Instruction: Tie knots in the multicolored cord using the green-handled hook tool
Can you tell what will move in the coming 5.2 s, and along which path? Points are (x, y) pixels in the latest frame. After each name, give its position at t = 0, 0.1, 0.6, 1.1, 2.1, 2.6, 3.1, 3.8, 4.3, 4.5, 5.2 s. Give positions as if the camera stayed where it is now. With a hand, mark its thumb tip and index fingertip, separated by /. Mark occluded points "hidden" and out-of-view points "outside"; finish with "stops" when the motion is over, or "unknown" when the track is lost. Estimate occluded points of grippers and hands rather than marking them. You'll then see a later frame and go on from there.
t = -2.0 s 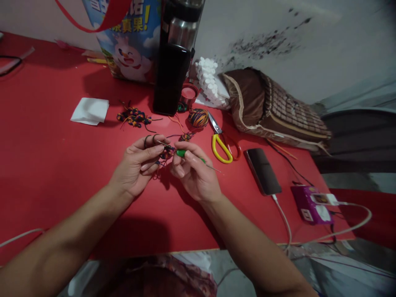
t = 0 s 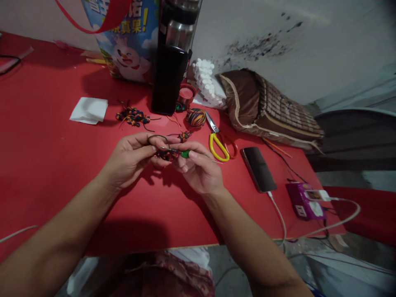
green-handled hook tool: (189, 155) (189, 155) (189, 154) (185, 156) (199, 168) (199, 161) (195, 161) (190, 165) (195, 160) (196, 159) (192, 165)
multicolored knotted cord piece: (166, 153) (166, 154) (169, 153) (163, 151) (167, 154) (174, 150) (169, 152) (171, 156) (170, 153) (169, 151) (170, 156)
left hand: (165, 147)/(165, 148) (164, 148)/(164, 150) (165, 143)/(169, 146) (166, 135)/(170, 132) (172, 151)/(165, 125) (176, 151)/(167, 124) (170, 146)/(165, 123) (174, 152)/(169, 124) (172, 148)/(164, 118) (171, 148)/(163, 118) (178, 153)/(167, 117)
right hand: (188, 151)/(180, 147) (188, 152)/(180, 148) (190, 151)/(182, 148) (180, 153)/(173, 147) (181, 164)/(175, 156) (186, 152)/(181, 146) (185, 155)/(179, 146) (179, 158)/(171, 146) (187, 157)/(185, 142) (189, 157)/(185, 145) (183, 162)/(177, 149)

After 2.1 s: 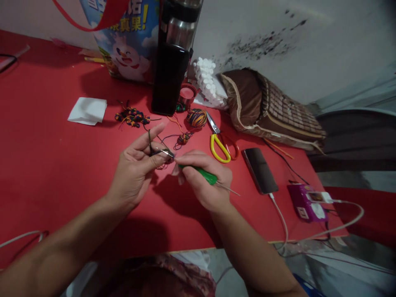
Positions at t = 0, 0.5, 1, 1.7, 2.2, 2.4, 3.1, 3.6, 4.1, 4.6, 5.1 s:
green-handled hook tool: (200, 172) (201, 164) (197, 164) (191, 168) (197, 163) (198, 162) (194, 168) (195, 172) (200, 167) (204, 168) (205, 171)
multicolored knotted cord piece: (167, 157) (175, 153) (170, 154) (172, 158) (171, 155) (170, 154) (171, 159) (173, 160) (166, 156) (164, 155) (159, 157)
left hand: (173, 154)/(166, 126) (177, 154)/(168, 126) (171, 148)/(165, 124) (175, 155)/(170, 125) (173, 150)/(164, 119) (172, 150)/(163, 120) (179, 156)/(167, 118) (177, 153)/(170, 124) (171, 151)/(164, 115) (171, 151)/(163, 114) (164, 153)/(163, 115)
right hand: (182, 168)/(176, 160) (187, 155)/(182, 148) (186, 158)/(179, 148) (179, 161)/(171, 149) (188, 160)/(187, 144) (190, 160)/(186, 147) (184, 165)/(178, 152) (183, 168)/(175, 156) (191, 166)/(184, 151) (194, 166)/(186, 154) (193, 168)/(184, 158)

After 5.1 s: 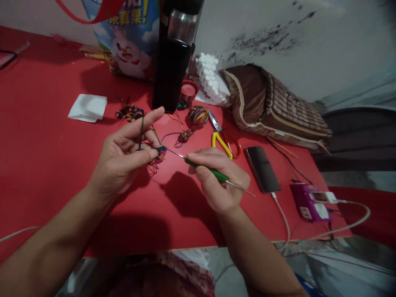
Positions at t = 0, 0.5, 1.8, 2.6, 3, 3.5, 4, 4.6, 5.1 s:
green-handled hook tool: (207, 169) (208, 172) (196, 153) (195, 166) (196, 167) (198, 166) (198, 161) (196, 166) (196, 165)
multicolored knotted cord piece: (159, 154) (156, 157) (166, 145) (170, 150) (172, 150) (173, 149) (173, 148) (177, 152) (176, 152)
left hand: (164, 151)/(163, 111) (162, 152)/(168, 117) (173, 147)/(166, 120) (176, 153)/(169, 120) (175, 153)/(167, 117) (177, 151)/(169, 118) (178, 153)/(170, 119) (181, 157)/(175, 121) (180, 157)/(176, 127)
right hand: (194, 165)/(185, 155) (193, 171)/(184, 160) (194, 149)/(186, 140) (183, 161)/(174, 147) (184, 160)/(175, 147) (185, 160)/(178, 145) (187, 155)/(181, 142) (185, 158)/(179, 144) (182, 157)/(176, 145)

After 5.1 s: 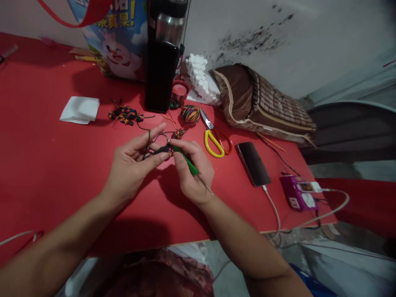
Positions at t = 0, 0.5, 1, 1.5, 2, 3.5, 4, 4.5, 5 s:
green-handled hook tool: (187, 161) (186, 151) (194, 158) (197, 157) (198, 156) (185, 181) (194, 190) (208, 169) (207, 158)
multicolored knotted cord piece: (167, 150) (166, 151) (163, 170) (162, 168) (162, 165) (161, 155) (163, 155) (164, 159) (166, 159)
left hand: (172, 154)/(166, 126) (169, 155)/(164, 123) (170, 170)/(180, 138) (169, 167)/(176, 134) (166, 164)/(170, 132) (169, 156)/(165, 128) (165, 156)/(173, 123) (165, 160)/(175, 133) (172, 159)/(172, 135)
right hand: (174, 155)/(167, 143) (190, 140)/(173, 142) (198, 129)/(182, 162) (202, 130)/(182, 157) (202, 128)/(181, 154) (161, 178)/(162, 158) (170, 180)/(169, 163) (203, 148)/(181, 161) (209, 128)/(188, 155)

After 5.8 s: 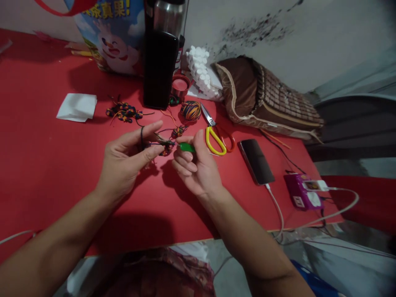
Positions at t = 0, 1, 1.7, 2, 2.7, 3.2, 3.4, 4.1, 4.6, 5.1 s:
green-handled hook tool: (192, 149) (184, 159) (183, 151) (183, 150) (178, 158) (180, 155) (181, 154) (183, 154) (188, 154) (194, 155)
multicolored knotted cord piece: (165, 148) (158, 155) (162, 146) (163, 147) (163, 149) (161, 149) (161, 148) (159, 147) (154, 144) (151, 146)
left hand: (165, 146)/(159, 123) (163, 150)/(157, 119) (164, 145)/(156, 114) (166, 144)/(157, 113) (166, 148)/(158, 117) (165, 146)/(154, 116) (165, 147)/(154, 116) (163, 145)/(151, 112) (160, 140)/(147, 107) (158, 143)/(146, 106)
right hand: (199, 121)/(176, 141) (181, 156)/(169, 148) (181, 147)/(172, 137) (182, 144)/(171, 135) (171, 152)/(165, 140) (173, 151)/(168, 138) (175, 150)/(168, 139) (178, 151)/(170, 139) (179, 152)/(173, 139) (184, 153)/(179, 143)

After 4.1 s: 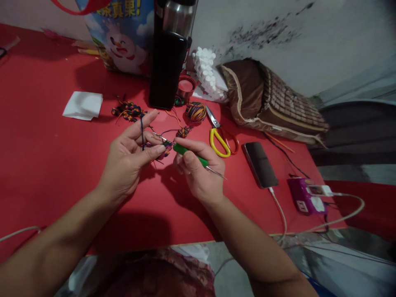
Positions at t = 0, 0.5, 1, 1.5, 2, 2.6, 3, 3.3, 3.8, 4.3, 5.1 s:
green-handled hook tool: (190, 155) (195, 156) (202, 157) (205, 159) (201, 151) (187, 150) (188, 150) (187, 152) (190, 153) (188, 152) (182, 154)
multicolored knotted cord piece: (166, 148) (161, 145) (158, 146) (157, 150) (164, 151) (162, 148) (163, 151) (162, 150) (164, 152) (162, 150) (154, 149)
left hand: (170, 146)/(159, 112) (167, 141)/(156, 107) (165, 144)/(155, 106) (164, 146)/(159, 110) (172, 149)/(162, 112) (169, 144)/(159, 115) (171, 148)/(161, 117) (169, 148)/(159, 113) (172, 151)/(161, 114) (168, 147)/(159, 115) (163, 153)/(161, 118)
right hand: (185, 152)/(177, 140) (186, 153)/(180, 140) (191, 154)/(187, 144) (194, 157)/(187, 146) (199, 145)/(188, 140) (185, 145)/(176, 139) (186, 144)/(176, 138) (186, 147)/(170, 138) (189, 145)/(173, 143) (187, 144)/(170, 141) (181, 145)/(168, 141)

